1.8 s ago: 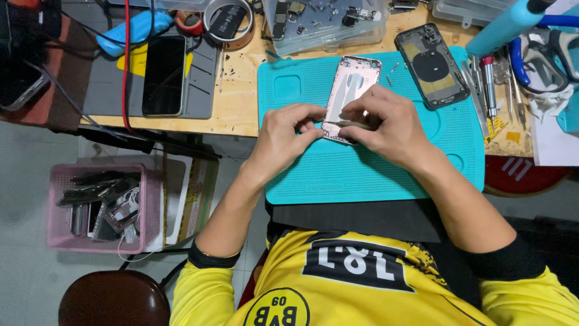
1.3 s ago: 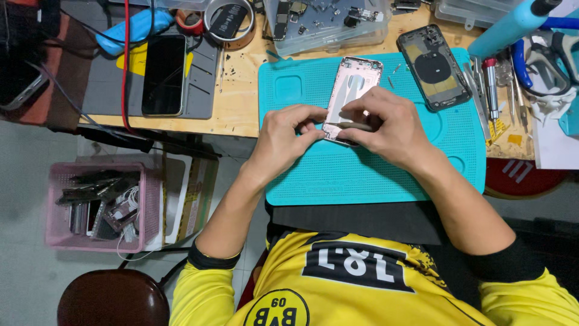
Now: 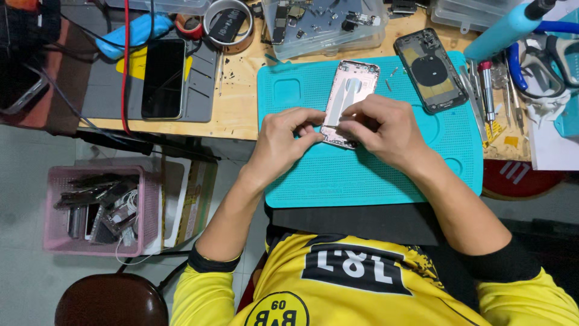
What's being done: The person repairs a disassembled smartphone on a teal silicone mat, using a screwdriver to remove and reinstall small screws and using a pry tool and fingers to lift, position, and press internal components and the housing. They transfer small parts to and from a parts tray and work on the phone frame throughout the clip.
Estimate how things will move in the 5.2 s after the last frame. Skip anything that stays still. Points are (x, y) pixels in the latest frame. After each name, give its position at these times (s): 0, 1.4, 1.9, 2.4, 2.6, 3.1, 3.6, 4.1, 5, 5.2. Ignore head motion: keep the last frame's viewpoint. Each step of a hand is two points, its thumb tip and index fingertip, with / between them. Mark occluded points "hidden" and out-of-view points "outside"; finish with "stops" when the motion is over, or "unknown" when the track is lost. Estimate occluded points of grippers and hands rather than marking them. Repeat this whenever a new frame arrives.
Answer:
pink phone housing: (349, 102) (348, 104) (348, 103) (345, 111) (344, 113) stops
small bronze screwdriver: (346, 128) (348, 128) (346, 128) (351, 131) (351, 134) (376, 113) (395, 95) (406, 56) (393, 61) (395, 61)
left hand: (320, 135)/(325, 115) (319, 136)/(324, 114) (319, 137)/(324, 116) (322, 122)/(322, 108) (327, 117)/(323, 105) (321, 6)/(314, 9) outside/(318, 2) (292, 28)/(296, 23) (284, 37)/(273, 18) (303, 34)/(299, 19)
right hand: (344, 124)/(348, 116) (340, 130)/(346, 118) (344, 133)/(346, 122) (341, 140)/(339, 126) (340, 143)/(336, 127) (367, 118)/(366, 106) (388, 99)/(387, 87) (408, 59)/(407, 60) (397, 60)/(393, 65) (399, 59)/(396, 63)

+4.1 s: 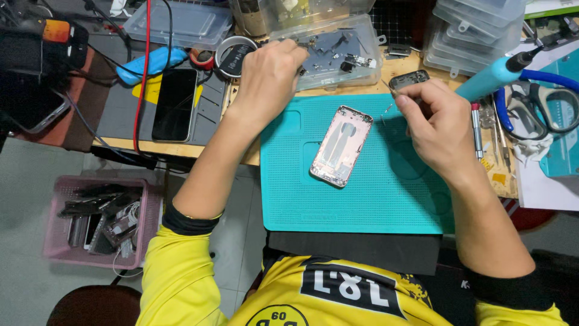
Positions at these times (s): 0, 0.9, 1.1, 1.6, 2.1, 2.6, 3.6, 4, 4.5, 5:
small bronze screwdriver: (399, 97) (387, 99) (389, 100) (396, 101) (396, 100) (420, 84) (404, 123) (408, 127) (378, 142) (389, 132)
black charging port flex cable: (357, 62) (357, 62) (357, 62) (351, 56) (331, 48) (357, 60) (359, 119) (360, 121) (359, 127) (359, 126)
left hand: (296, 66)/(299, 62) (288, 73)/(278, 57) (306, 71)/(302, 58) (338, 53)/(337, 50) (334, 30)/(332, 31) (334, 57)/(337, 58) (358, 142)/(348, 95) (350, 134)/(342, 103) (361, 141)/(352, 109) (362, 145)/(357, 109)
right hand: (400, 99)/(400, 100) (391, 99)/(387, 103) (393, 99)/(390, 102) (401, 101)/(398, 103) (399, 99)/(396, 101) (394, 85)/(390, 76) (372, 134)/(376, 129) (372, 137)/(376, 124) (371, 145)/(370, 132) (369, 138)/(373, 135)

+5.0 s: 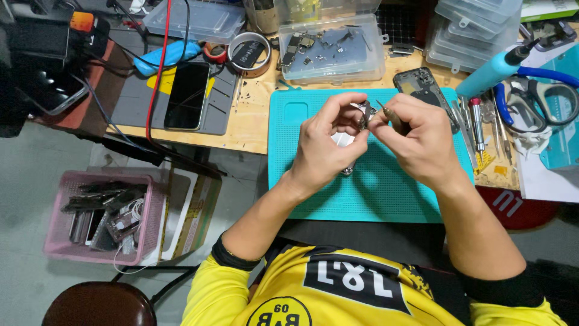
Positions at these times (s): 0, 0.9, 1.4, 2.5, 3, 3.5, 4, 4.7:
small bronze screwdriver: (394, 120) (433, 90) (465, 83) (467, 95) (426, 104) (423, 114) (404, 119) (416, 109)
black charging port flex cable: (365, 114) (358, 119) (353, 119) (383, 111) (382, 121) (386, 122) (372, 105) (375, 114)
left hand: (369, 131)/(364, 95) (355, 130)/(353, 100) (350, 117)/(351, 105) (369, 122)/(377, 109) (373, 132)/(370, 97) (370, 127)/(372, 119) (361, 114)/(363, 113) (370, 121)/(369, 112)
right hand: (375, 125)/(378, 123) (421, 95)/(423, 114) (426, 87)/(452, 99) (443, 98)/(446, 69) (395, 118)/(396, 109) (388, 132)/(389, 120) (369, 130)/(376, 118) (385, 113)/(391, 105)

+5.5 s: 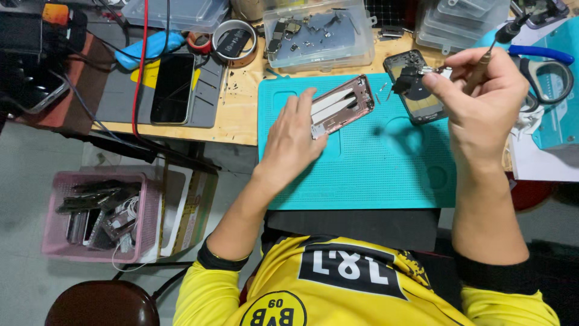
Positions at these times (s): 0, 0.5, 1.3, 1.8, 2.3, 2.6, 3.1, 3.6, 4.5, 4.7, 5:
pink phone housing: (337, 109) (338, 101) (350, 140) (353, 147) (352, 148) (352, 149) (347, 152) (343, 152) (338, 146) stops
small bronze screwdriver: (478, 71) (449, 82) (405, 100) (395, 102) (395, 102) (390, 107) (380, 110) (373, 117) (384, 101) stops
black charging port flex cable: (416, 77) (388, 93) (350, 108) (347, 112) (346, 112) (344, 113) (345, 113) (341, 113) stops
left hand: (321, 133)/(313, 90) (306, 95)/(306, 79) (332, 107)/(354, 100) (333, 108)/(363, 107) (331, 111)/(360, 107) (330, 111)/(358, 106) (341, 117)/(357, 107) (339, 114)/(354, 106) (342, 114)/(343, 111) stops
right hand: (428, 78)/(452, 65) (402, 88)/(413, 73) (372, 110)/(377, 96) (365, 111)/(366, 97) (364, 110)/(366, 97) (361, 113)/(364, 98) (361, 118)/(361, 100) (360, 114)/(357, 102) (361, 112)/(362, 112) (359, 113)/(360, 114) (357, 112)/(357, 113)

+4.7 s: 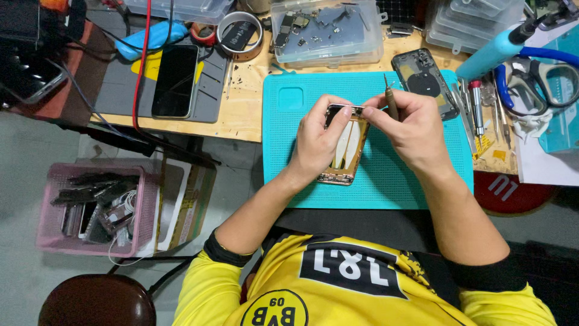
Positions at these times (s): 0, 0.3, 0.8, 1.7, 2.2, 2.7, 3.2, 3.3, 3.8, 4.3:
pink phone housing: (345, 145) (343, 146) (345, 145) (355, 139) (355, 134) (360, 140) stops
small bronze screwdriver: (391, 101) (388, 100) (390, 100) (379, 116) (400, 118) (409, 113) (425, 109) (427, 106) (419, 111) (418, 113)
black charging port flex cable: (345, 112) (344, 113) (346, 112) (352, 105) (361, 101) (363, 101) (368, 100) (367, 100) stops
left hand: (349, 110)/(349, 108) (347, 111)/(348, 110) (350, 110)/(349, 108) (355, 122)/(356, 96) (359, 119)/(355, 86) (363, 121)/(362, 87) (361, 120)/(364, 84) (362, 121)/(363, 84) (361, 117)/(361, 83) (359, 118)/(359, 83)
right hand: (367, 111)/(368, 112) (365, 111)/(364, 112) (369, 109)/(369, 112) (373, 108)/(378, 94) (385, 111)/(392, 97) (387, 109)/(395, 98) (395, 107)/(401, 96) (394, 109)/(401, 99) (388, 110)/(396, 97) (387, 109)/(394, 96)

